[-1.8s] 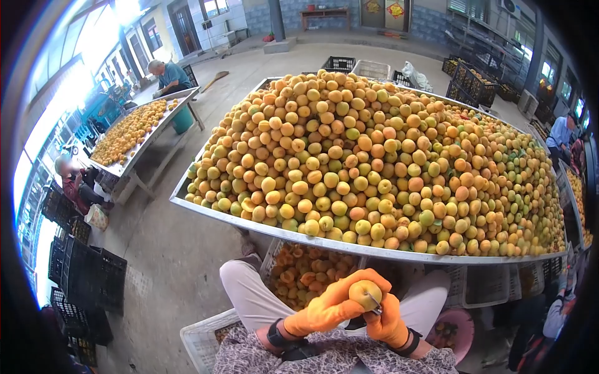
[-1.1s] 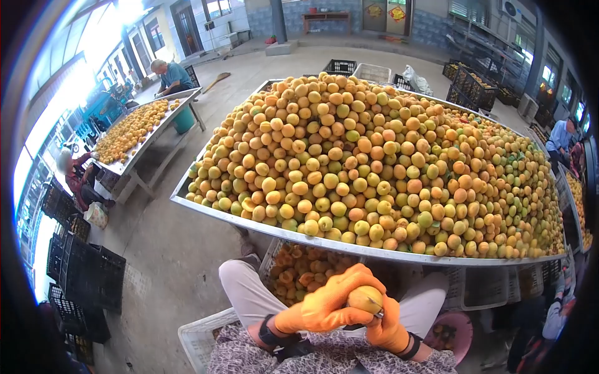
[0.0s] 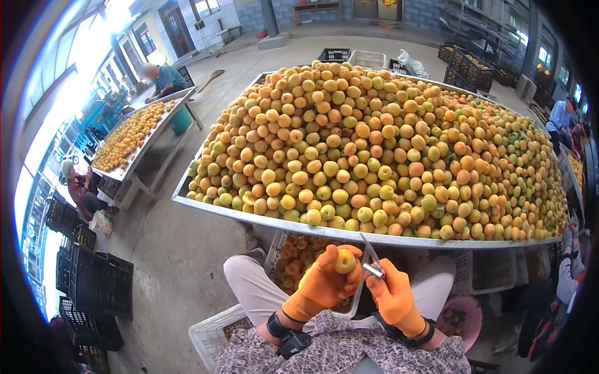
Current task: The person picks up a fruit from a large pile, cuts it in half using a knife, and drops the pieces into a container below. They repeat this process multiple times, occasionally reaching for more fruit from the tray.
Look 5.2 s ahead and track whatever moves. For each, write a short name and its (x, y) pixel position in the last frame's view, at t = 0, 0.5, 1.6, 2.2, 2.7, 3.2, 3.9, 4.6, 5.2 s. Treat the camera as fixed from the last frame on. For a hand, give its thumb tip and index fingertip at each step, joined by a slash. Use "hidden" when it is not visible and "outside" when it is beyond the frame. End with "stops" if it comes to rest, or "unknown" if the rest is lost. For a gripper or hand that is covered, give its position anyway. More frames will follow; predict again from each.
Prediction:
curved knife with red handle: (373, 264) (357, 273) (370, 265) (379, 253) (388, 248) (352, 278) (419, 253) (449, 249) (460, 238)
yellow apricot: (344, 261) (342, 269) (357, 274) (354, 264) (364, 265) (344, 283) hidden hidden hidden
left hand: (329, 245)/(358, 252) (343, 259)/(355, 263) (358, 281)/(365, 261) (352, 264)/(355, 251) (320, 271)/(327, 261) (345, 285)/(343, 274) (376, 248)/(381, 238) (418, 185)/(425, 176) (443, 191)/(437, 180)
right hand: (367, 278)/(366, 278) (353, 282)/(359, 282) (354, 288)/(356, 259) (355, 266)/(354, 257) (373, 267)/(358, 251) (341, 292)/(341, 277) (404, 259)/(403, 250) (450, 257)/(442, 256) (460, 245)/(448, 246)

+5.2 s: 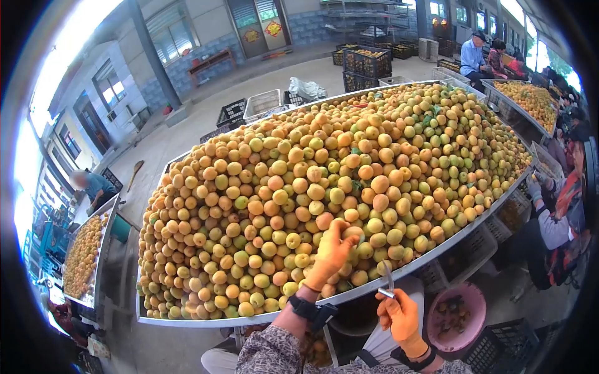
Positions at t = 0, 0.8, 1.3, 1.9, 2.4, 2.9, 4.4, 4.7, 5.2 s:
curved knife with red handle: (388, 287) (292, 345) (287, 350) (296, 348) (329, 337) (357, 299) (380, 324) (373, 323) (374, 319)
pale yellow apricot: (353, 235) (271, 333) (272, 349) (268, 357) (320, 338) (341, 306) (341, 314) (350, 305) (366, 308)
left hand: (356, 238)/(347, 227) (247, 337)/(279, 316) (254, 355)/(278, 330) (257, 365)/(281, 340) (324, 341)/(335, 329) (338, 298)/(342, 291) (318, 316)/(348, 296) (322, 297)/(361, 292) (345, 303)/(375, 294)
right hand: (389, 298)/(379, 298) (295, 356)/(296, 360) (290, 364)/(295, 363) (292, 363)/(300, 359) (329, 342)/(329, 327) (365, 314)/(359, 311) (376, 340)/(373, 339) (374, 335)/(371, 338) (373, 333)/(372, 329)

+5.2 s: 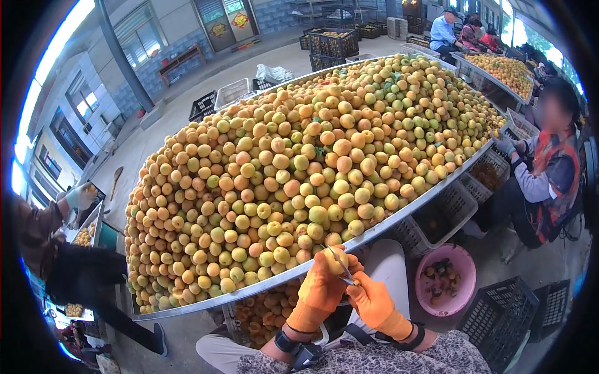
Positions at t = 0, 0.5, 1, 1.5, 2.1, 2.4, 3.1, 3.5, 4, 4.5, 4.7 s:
curved knife with red handle: (345, 273) (347, 287) (327, 304) (331, 308) (329, 310) (338, 305) (321, 283) (304, 301) (311, 273) (266, 301) (258, 305)
pale yellow apricot: (334, 261) (341, 272) (321, 294) (310, 295) (299, 306) (314, 303) (300, 290) (295, 301) (298, 292) (264, 327) (259, 329)
left hand: (311, 256)/(342, 247) (336, 278)/(340, 253) (330, 299)/(335, 275) (319, 315)/(323, 275) (302, 331)/(316, 287) (323, 324)/(323, 285) (281, 285)/(305, 267) (295, 296)/(302, 281) (288, 294)/(286, 279) (245, 328)/(242, 321) (257, 338)/(249, 325)
right hand: (346, 287)/(347, 285) (339, 295)/(342, 282) (327, 308)/(322, 286) (321, 312)/(318, 294) (319, 319)/(316, 306) (323, 318)/(324, 306) (312, 304)/(311, 276) (292, 321)/(286, 285) (301, 295)/(290, 283) (262, 326)/(255, 316) (257, 330)/(252, 322)

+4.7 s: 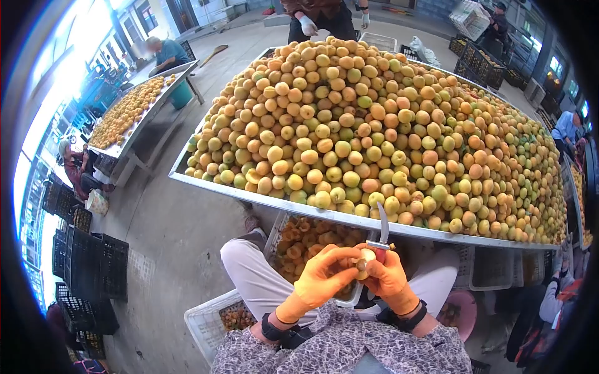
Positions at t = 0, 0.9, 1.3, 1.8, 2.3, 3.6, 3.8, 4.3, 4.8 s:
curved knife with red handle: (382, 238) (392, 240) (452, 253) (455, 249) (436, 228) (396, 241) (395, 237) (448, 237) (432, 257)
orange apricot: hidden hidden hidden (432, 145) (415, 195) (383, 238) (383, 233) (411, 209) (433, 236)
left hand: (355, 271)/(357, 254) (329, 238)/(331, 231) (429, 179)/(435, 170) (441, 159)/(436, 152) (413, 194)/(418, 176) (376, 237)/(392, 220) (380, 235)/(390, 219) (404, 207)/(418, 197) (422, 233)/(441, 223)
right hand: (364, 263)/(355, 252) (383, 252)/(386, 235) (449, 269)/(450, 260) (454, 263)/(455, 255) (444, 240)/(429, 247) (392, 254)/(384, 245) (390, 246)/(385, 239) (454, 248)/(452, 254) (432, 272)/(424, 273)

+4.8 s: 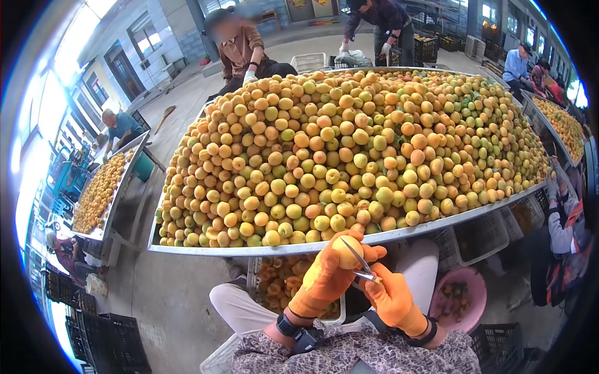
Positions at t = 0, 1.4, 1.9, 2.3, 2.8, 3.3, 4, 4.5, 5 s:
curved knife with red handle: (365, 267) (374, 299) (372, 302) (375, 301) (380, 290) (411, 268) (367, 250) (345, 269) (342, 270)
orange apricot: (347, 252) (358, 284) (358, 292) (361, 291) (367, 278) (335, 251) (352, 273) (335, 283) (328, 277)
left hand: (325, 254)/(360, 234) (346, 300)/(374, 261) (353, 321)/(381, 267) (360, 312)/(379, 265) (371, 305)/(380, 260) (341, 256)/(351, 241) (315, 277)/(312, 262) (332, 277)/(334, 274) (279, 274)/(283, 267)
right hand: (365, 282)/(364, 283) (363, 300)/(358, 280) (351, 308)/(355, 271) (359, 305)/(355, 285) (364, 296)/(359, 285) (375, 285)/(383, 274) (353, 287)/(343, 260) (333, 297)/(330, 274) (320, 292)/(317, 263)

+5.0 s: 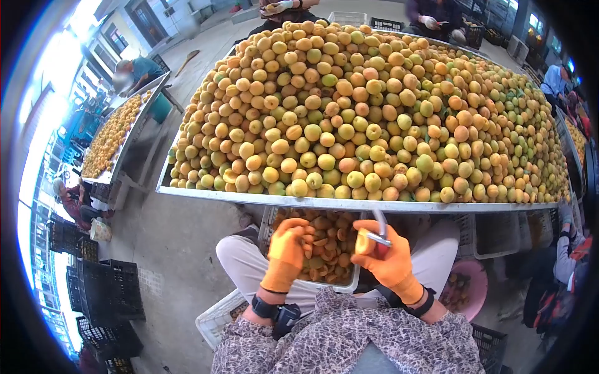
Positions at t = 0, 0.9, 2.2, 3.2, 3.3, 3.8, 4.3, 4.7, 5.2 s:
curved knife with red handle: (381, 236) (469, 235) (386, 246) (368, 233) (422, 222) (398, 244) (394, 251) (391, 260) (399, 270)
yellow-green apricot: hidden hidden (361, 247) (352, 240) (332, 226) (376, 223) (384, 235) (390, 249) (394, 261)
left hand: (304, 230)/(309, 223) (419, 183)/(418, 159) (373, 259)/(378, 218) (353, 244)/(356, 225) (347, 241)/(349, 220) (365, 232)/(375, 197) (373, 246)/(388, 214) (386, 264)/(398, 226) (395, 283)/(408, 233)
right hand: (352, 257)/(355, 223) (453, 238)/(456, 230) (389, 264)/(388, 262) (374, 243)/(382, 242) (411, 233)/(406, 239) (399, 258)/(386, 263) (388, 267)/(388, 260) (382, 268)/(387, 247) (384, 275)/(387, 257)

